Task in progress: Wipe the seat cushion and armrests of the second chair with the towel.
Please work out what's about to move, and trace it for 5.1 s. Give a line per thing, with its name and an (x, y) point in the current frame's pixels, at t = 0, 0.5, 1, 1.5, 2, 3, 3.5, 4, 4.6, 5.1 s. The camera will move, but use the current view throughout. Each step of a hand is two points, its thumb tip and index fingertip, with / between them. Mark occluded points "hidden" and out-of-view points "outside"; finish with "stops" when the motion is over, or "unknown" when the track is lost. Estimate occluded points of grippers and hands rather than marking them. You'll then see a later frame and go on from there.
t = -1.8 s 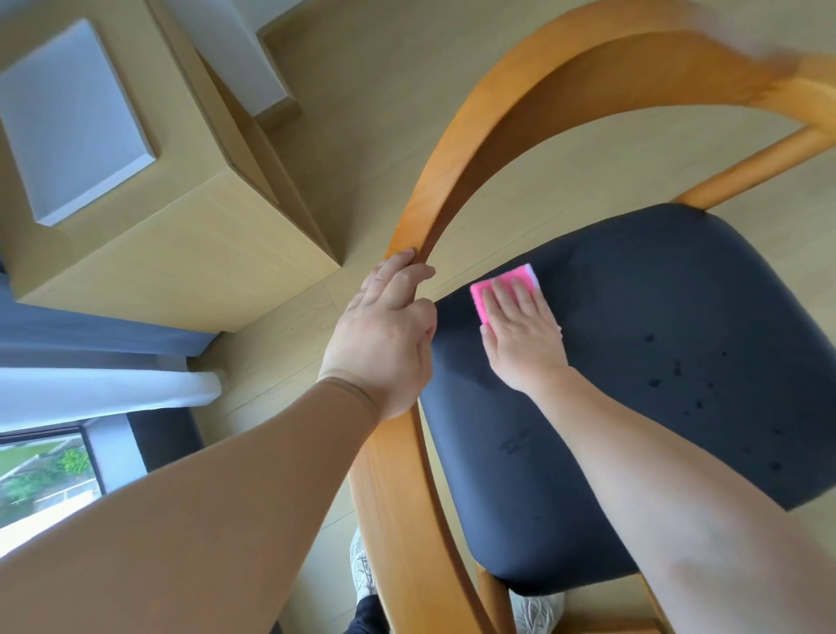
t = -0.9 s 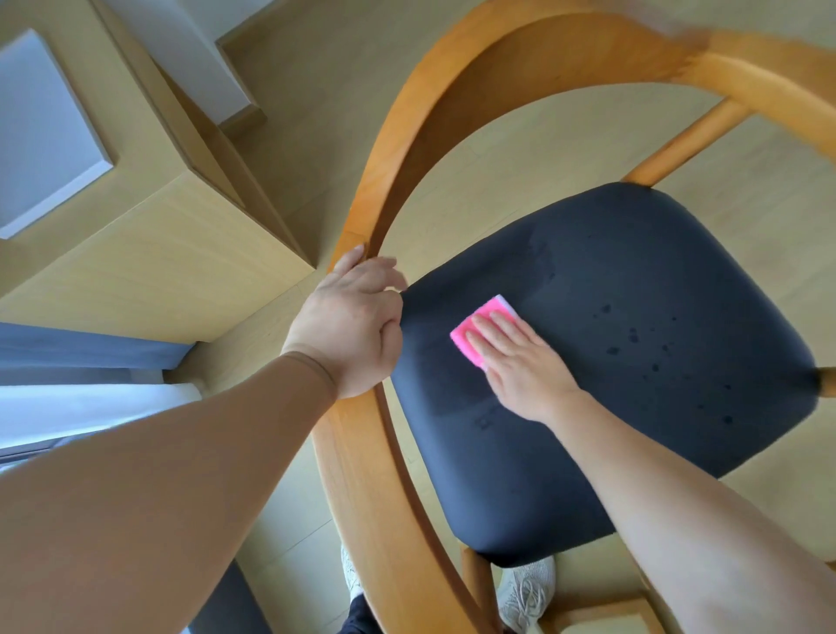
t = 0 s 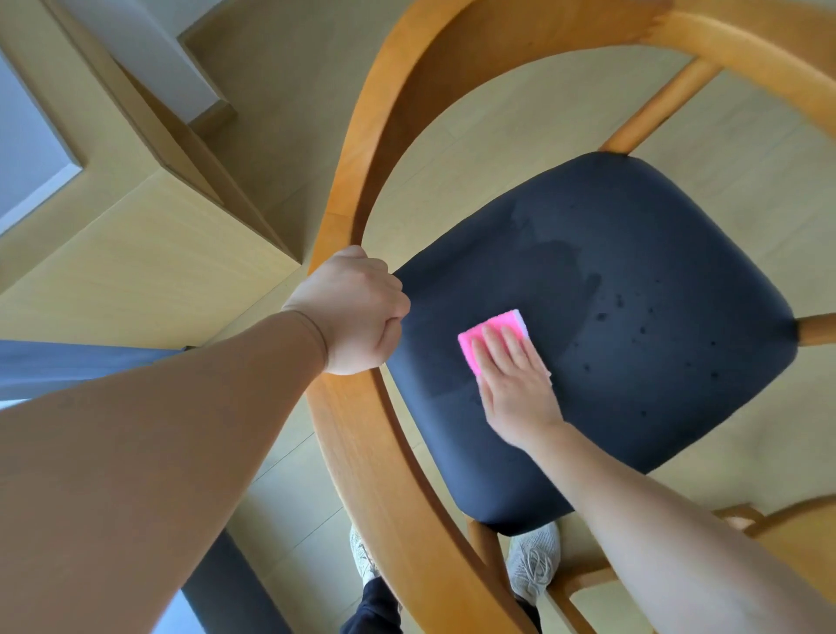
pink towel with white trim: (496, 342) (458, 398) (482, 406) (611, 321) (494, 452) (554, 447) (676, 388) (746, 350) (641, 326) (585, 330)
left hand: (394, 298)/(375, 324) (418, 361)/(399, 383) (419, 367)/(399, 382) (420, 370)/(398, 382) (419, 362)/(393, 380) (525, 370)/(512, 381) (567, 327)/(548, 334) (554, 303)/(536, 310) (541, 291)/(532, 298) (513, 275)/(501, 278)
right hand: (487, 374)/(484, 339) (448, 437)/(436, 396) (489, 440)/(468, 405) (594, 341)/(598, 308) (492, 488)/(470, 454) (543, 473)/(540, 432) (656, 397)/(667, 372) (728, 349)/(767, 328) (614, 336)/(631, 312) (566, 353)/(576, 322)

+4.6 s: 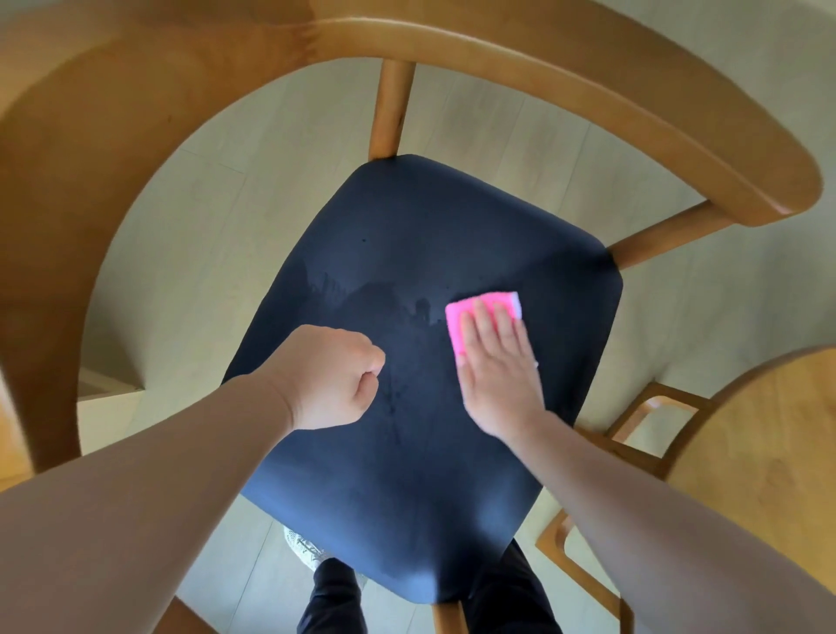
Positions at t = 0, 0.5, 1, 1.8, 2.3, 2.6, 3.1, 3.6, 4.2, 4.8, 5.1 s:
pink towel with white trim: (485, 327) (438, 355) (534, 220) (366, 289) (376, 234) (470, 182) (370, 179) (305, 281) (352, 376) (490, 374) (544, 371)
left hand: (360, 368)/(353, 383) (322, 366)/(308, 380) (314, 365)/(303, 378) (279, 369)/(260, 385) (277, 357)/(255, 378) (276, 356)/(249, 375) (245, 368)/(251, 380) (255, 389)/(221, 414) (253, 395)/(231, 414) (301, 432)/(273, 450) (357, 441)/(325, 463)
right hand: (465, 352)/(471, 314) (430, 392)/(427, 350) (519, 226)/(532, 192) (354, 325)/(351, 286) (365, 257)/(361, 220) (466, 176)/(478, 155) (351, 199)/(352, 168) (305, 319)/(295, 285) (341, 417)/(338, 370) (477, 395)/(484, 355) (518, 379)/(548, 344)

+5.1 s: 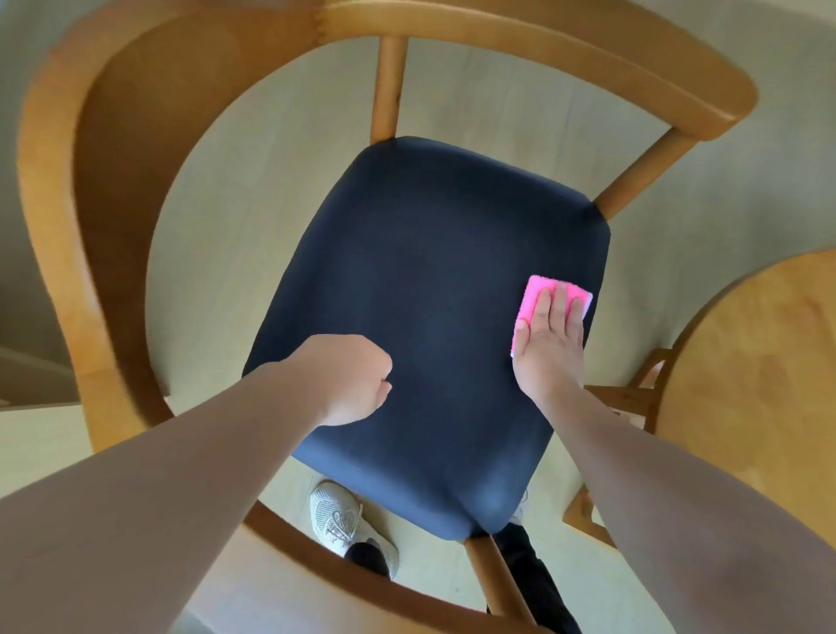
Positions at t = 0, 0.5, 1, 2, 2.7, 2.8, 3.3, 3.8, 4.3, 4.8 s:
pink towel with white trim: (550, 312) (544, 385) (460, 366) hidden hidden hidden hidden outside outside outside
left hand: (387, 368)/(361, 384) (380, 361)/(356, 375) (298, 357)/(291, 358) unknown
right hand: (527, 322)/(551, 289) (519, 387)/(563, 376) (460, 316)/(449, 352) unknown

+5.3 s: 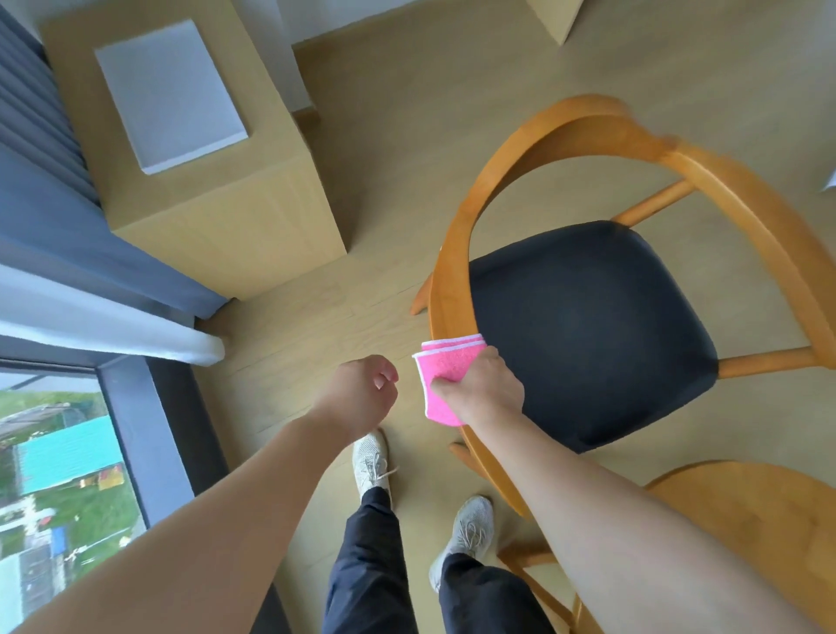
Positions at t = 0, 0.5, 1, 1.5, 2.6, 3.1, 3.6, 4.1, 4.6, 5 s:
pink towel with white trim: (451, 376) (439, 304) (445, 252) (446, 249) (502, 175) (537, 143) (560, 130) (610, 134) (665, 172) (700, 190)
left hand: (382, 384)/(396, 382) (374, 310)/(388, 310) (389, 292)/(401, 290) (395, 291)/(405, 291) (443, 214)/(448, 219) (480, 179)/(481, 187) (519, 179)/(520, 188) (550, 203)/(548, 212) (584, 219)/(582, 226) (612, 235)/(607, 240)
right hand: (434, 378)/(480, 360) (423, 299)/(464, 295) (442, 232)/(481, 237) (463, 273)/(416, 255) (522, 160)/(480, 150) (551, 143)/(520, 114) (571, 132)/(551, 92) (612, 141)/(609, 97) (667, 171)/(678, 141) (699, 197)/(731, 157)

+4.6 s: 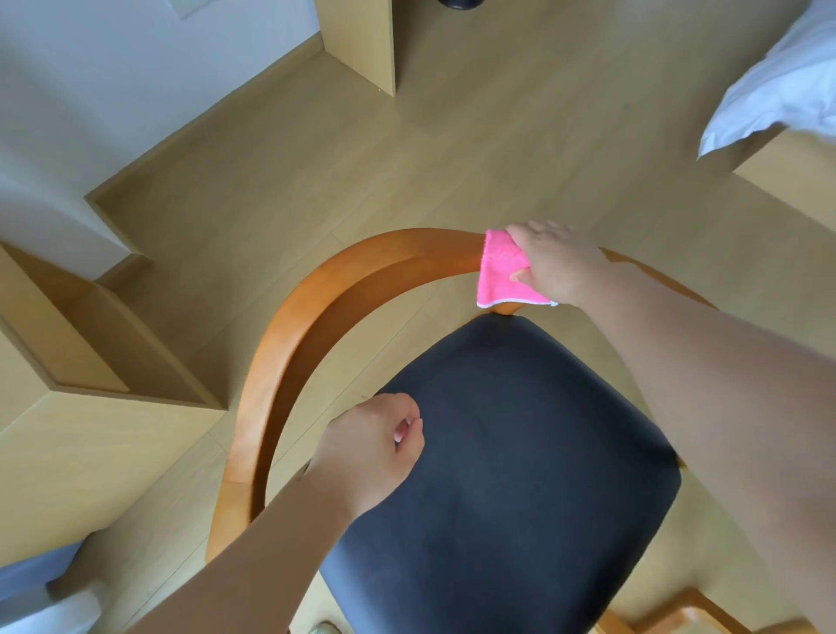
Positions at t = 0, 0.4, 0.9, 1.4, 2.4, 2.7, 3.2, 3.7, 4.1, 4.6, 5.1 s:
pink towel with white trim: (511, 271) (560, 279) (637, 318) (658, 329) (807, 492) (784, 566) outside hidden outside (488, 361) (424, 273)
left hand: (415, 417)/(414, 431) (460, 432)/(452, 452) (488, 448)/(480, 471) (526, 452)/(523, 476) (614, 537)/(613, 555) (658, 578)/(666, 576) unknown
right hand: (512, 270)/(510, 229) (563, 290)/(579, 229) (640, 339)/(674, 265) (639, 334)/(687, 272) (806, 505)/(818, 515) (791, 551)/(789, 545) outside unknown

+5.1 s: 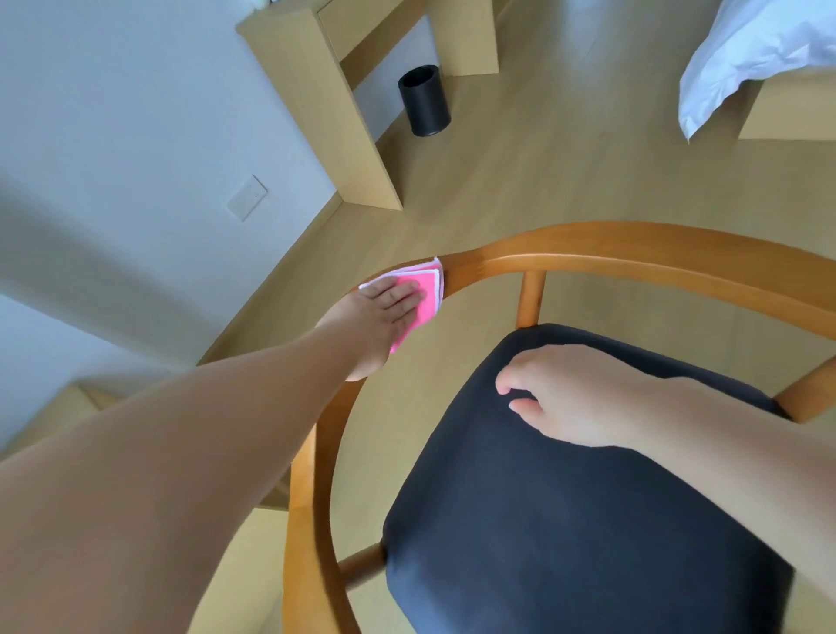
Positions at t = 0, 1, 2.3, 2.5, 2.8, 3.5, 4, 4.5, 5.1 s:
pink towel with white trim: (410, 297) (348, 393) (357, 418) (328, 512) outside hidden hidden hidden outside
left hand: (393, 339)/(425, 300) (337, 438)/(365, 391) (343, 460)/(360, 428) (315, 559)/(318, 561) (308, 619)/(329, 611) unknown
right hand: (503, 390)/(490, 380) (435, 479)/(424, 460) (509, 482)/(509, 490) (503, 570)/(508, 560) outside unknown

